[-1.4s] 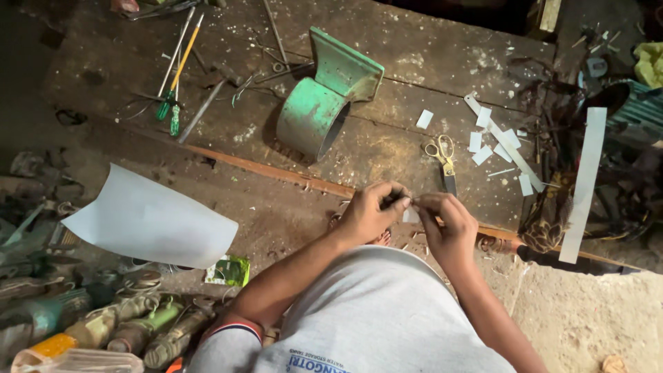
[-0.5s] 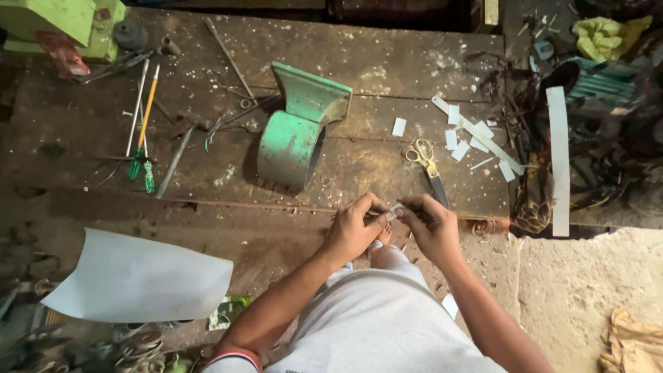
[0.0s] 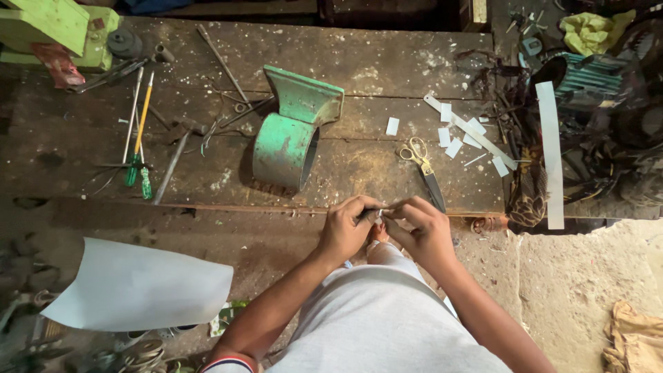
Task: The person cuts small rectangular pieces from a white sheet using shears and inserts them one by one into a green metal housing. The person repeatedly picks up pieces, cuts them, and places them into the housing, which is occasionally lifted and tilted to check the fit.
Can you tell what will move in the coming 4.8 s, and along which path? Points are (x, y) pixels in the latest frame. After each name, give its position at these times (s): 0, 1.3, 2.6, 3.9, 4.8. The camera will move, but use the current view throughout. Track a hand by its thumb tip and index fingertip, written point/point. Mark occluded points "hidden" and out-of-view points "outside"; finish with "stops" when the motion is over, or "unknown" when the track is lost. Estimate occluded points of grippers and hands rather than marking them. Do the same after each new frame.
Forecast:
gold-handled shears: (425, 168) (421, 165) (406, 171) (402, 184) (406, 161)
small white rectangular piece: (380, 216) hidden (379, 174) (376, 172) (375, 168)
left hand: (377, 212)/(379, 205) (390, 169)/(388, 166) (387, 190)/(389, 183) (379, 189)/(383, 176) (385, 186)/(390, 177)
right hand: (386, 223)/(387, 213) (411, 172)/(420, 157) (395, 169)/(397, 159) (390, 176)/(394, 168) (390, 160)/(400, 159)

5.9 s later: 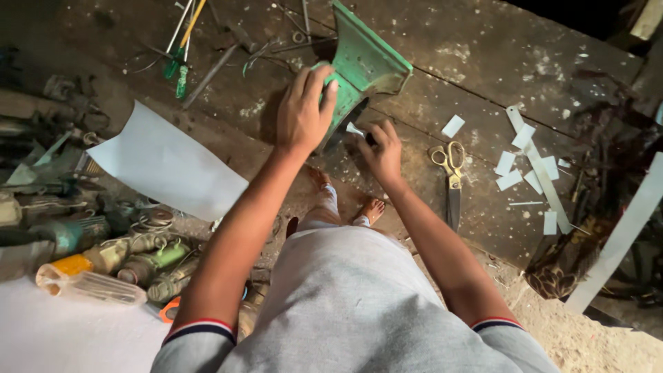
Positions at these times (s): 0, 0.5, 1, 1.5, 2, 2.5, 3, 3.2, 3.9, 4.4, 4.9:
green metal housing: (352, 75) (353, 78) (354, 80) (354, 80) (354, 82) (352, 88) (348, 90) (350, 89) (336, 91) stops
small white rectangular piece: (504, 163) (504, 163) (504, 163) (504, 163) (504, 163) (504, 163) (504, 163) (490, 168) (430, 189) (418, 207) (421, 212)
left hand: (333, 84)/(330, 71) (333, 76)/(334, 67) (332, 76)/(334, 69) (331, 78)/(333, 71) (333, 82)/(335, 76) (337, 86)/(340, 78) (336, 87)/(338, 81) (334, 88)/(335, 79) (410, 202)/(413, 180) (408, 215)/(418, 209) (415, 220)/(420, 206)
right hand: (360, 140)/(360, 126) (350, 126)/(350, 118) (344, 130)/(347, 121) (346, 131)/(357, 127) (347, 127)/(354, 124) (347, 150)/(347, 122) (406, 158)/(405, 142) (487, 155)/(494, 149) (451, 193)/(452, 191) (423, 239)/(424, 227) (425, 222)/(434, 215)

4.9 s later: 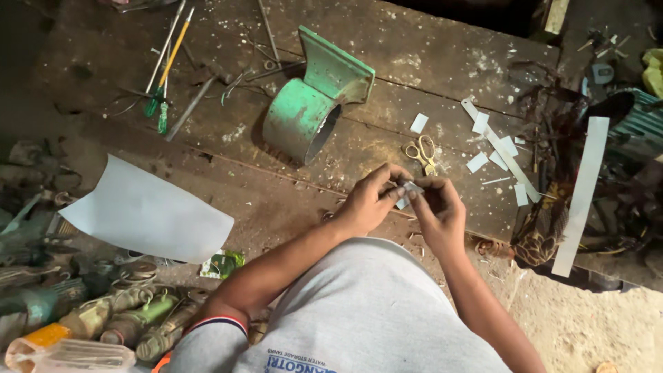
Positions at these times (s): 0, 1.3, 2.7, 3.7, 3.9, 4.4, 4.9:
small white rectangular piece: (407, 196) (368, 220) (366, 216) (375, 225) (380, 226) (399, 190) (379, 164)
left hand: (403, 190)/(404, 177) (363, 221)/(363, 209) (364, 209)/(369, 204) (376, 215)/(376, 205) (379, 218)/(381, 210) (401, 179)/(406, 168) (389, 186)/(391, 181)
right hand: (412, 192)/(418, 184) (377, 225)/(381, 216) (361, 227)/(369, 219) (381, 220)/(387, 215) (389, 225)/(390, 220) (411, 186)/(414, 184) (410, 165)/(425, 159)

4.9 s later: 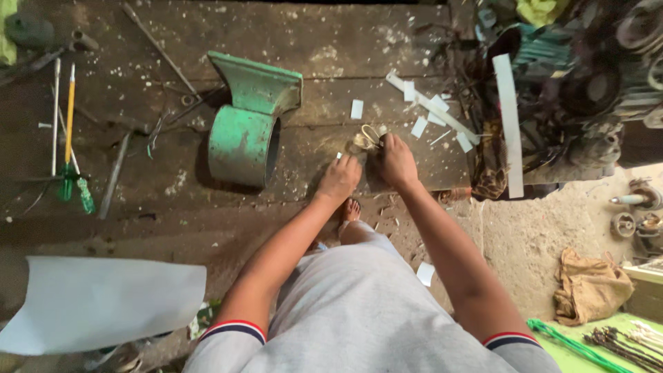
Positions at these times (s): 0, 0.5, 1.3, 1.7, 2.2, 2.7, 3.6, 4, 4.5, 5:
gold-handled shears: (377, 144) (371, 160) (380, 153) (389, 183) (398, 177) (383, 155) (373, 171) (373, 150) (392, 142) (392, 142)
small white rectangular piece: (339, 156) (346, 157) (339, 154) (352, 164) (370, 178) (361, 171) (347, 160) (346, 156) (345, 144) (296, 141)
left hand: (357, 173)/(357, 168) (349, 180)/(352, 163) (354, 170)/(367, 162) (352, 157)/(357, 148) (367, 170)/(362, 168) (362, 156)/(358, 156) (350, 183)/(355, 170) (356, 177)/(360, 170) (337, 142)/(334, 136) (264, 126)/(262, 120)
right hand: (369, 146)/(380, 136) (368, 166)/(369, 152) (362, 150)/(370, 156) (373, 163)/(367, 173) (376, 172)/(378, 173) (371, 149)/(383, 149) (362, 179)/(362, 161) (363, 148)/(365, 141) (352, 160)/(352, 135) (300, 148)/(297, 135)

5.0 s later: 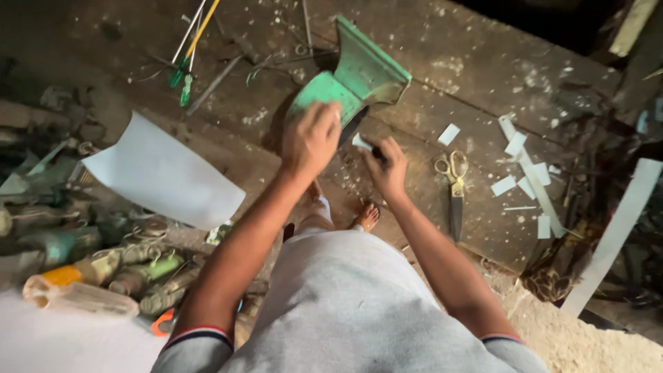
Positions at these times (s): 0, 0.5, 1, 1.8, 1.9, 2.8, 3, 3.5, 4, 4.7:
small white rectangular piece: (362, 142) hidden hidden hidden (343, 136) hidden hidden hidden hidden hidden
left hand: (335, 117)/(336, 110) (327, 97)/(330, 84) (326, 97)/(331, 84) (327, 98)/(333, 88) (328, 100)/(334, 88) (330, 101)/(336, 91) (329, 101)/(336, 91) stops
right hand: (361, 150)/(364, 137) (347, 138)/(346, 130) (346, 136)/(348, 133) (343, 140)/(350, 135) (344, 146)/(351, 136) (343, 136)/(354, 133) (345, 144)/(349, 134) (348, 153)/(342, 141) (342, 140)/(350, 139) (507, 152)/(525, 136)

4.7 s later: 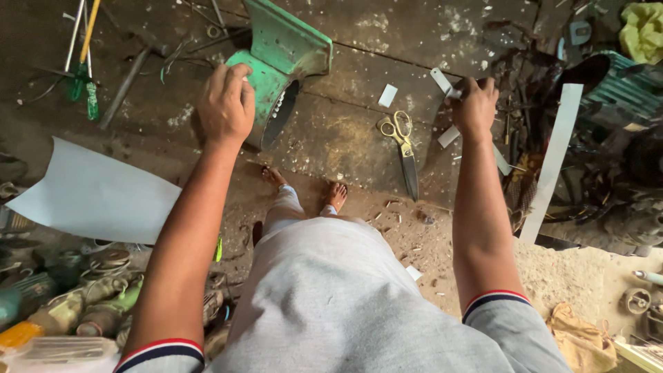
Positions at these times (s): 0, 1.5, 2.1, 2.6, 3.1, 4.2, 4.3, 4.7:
green metal housing: (276, 73) (259, 71) stops
small white rectangular piece: (454, 93) (341, 175) (330, 200) (339, 216) (353, 209) (334, 203) (331, 198) (316, 192)
left hand: (245, 80)/(248, 67) (340, 168)/(344, 159) (333, 187)/(337, 181) (336, 201)/(342, 195) (348, 209)/(351, 195) (332, 196)/(338, 179) (327, 191)/(334, 177) (320, 186)/(324, 177)
right hand: (447, 99)/(460, 79) (355, 180)/(357, 171) (340, 193)/(351, 195) (352, 215)/(349, 210) (365, 204)/(370, 205) (351, 191)/(361, 184) (345, 193)/(354, 186) (330, 203)/(331, 193)

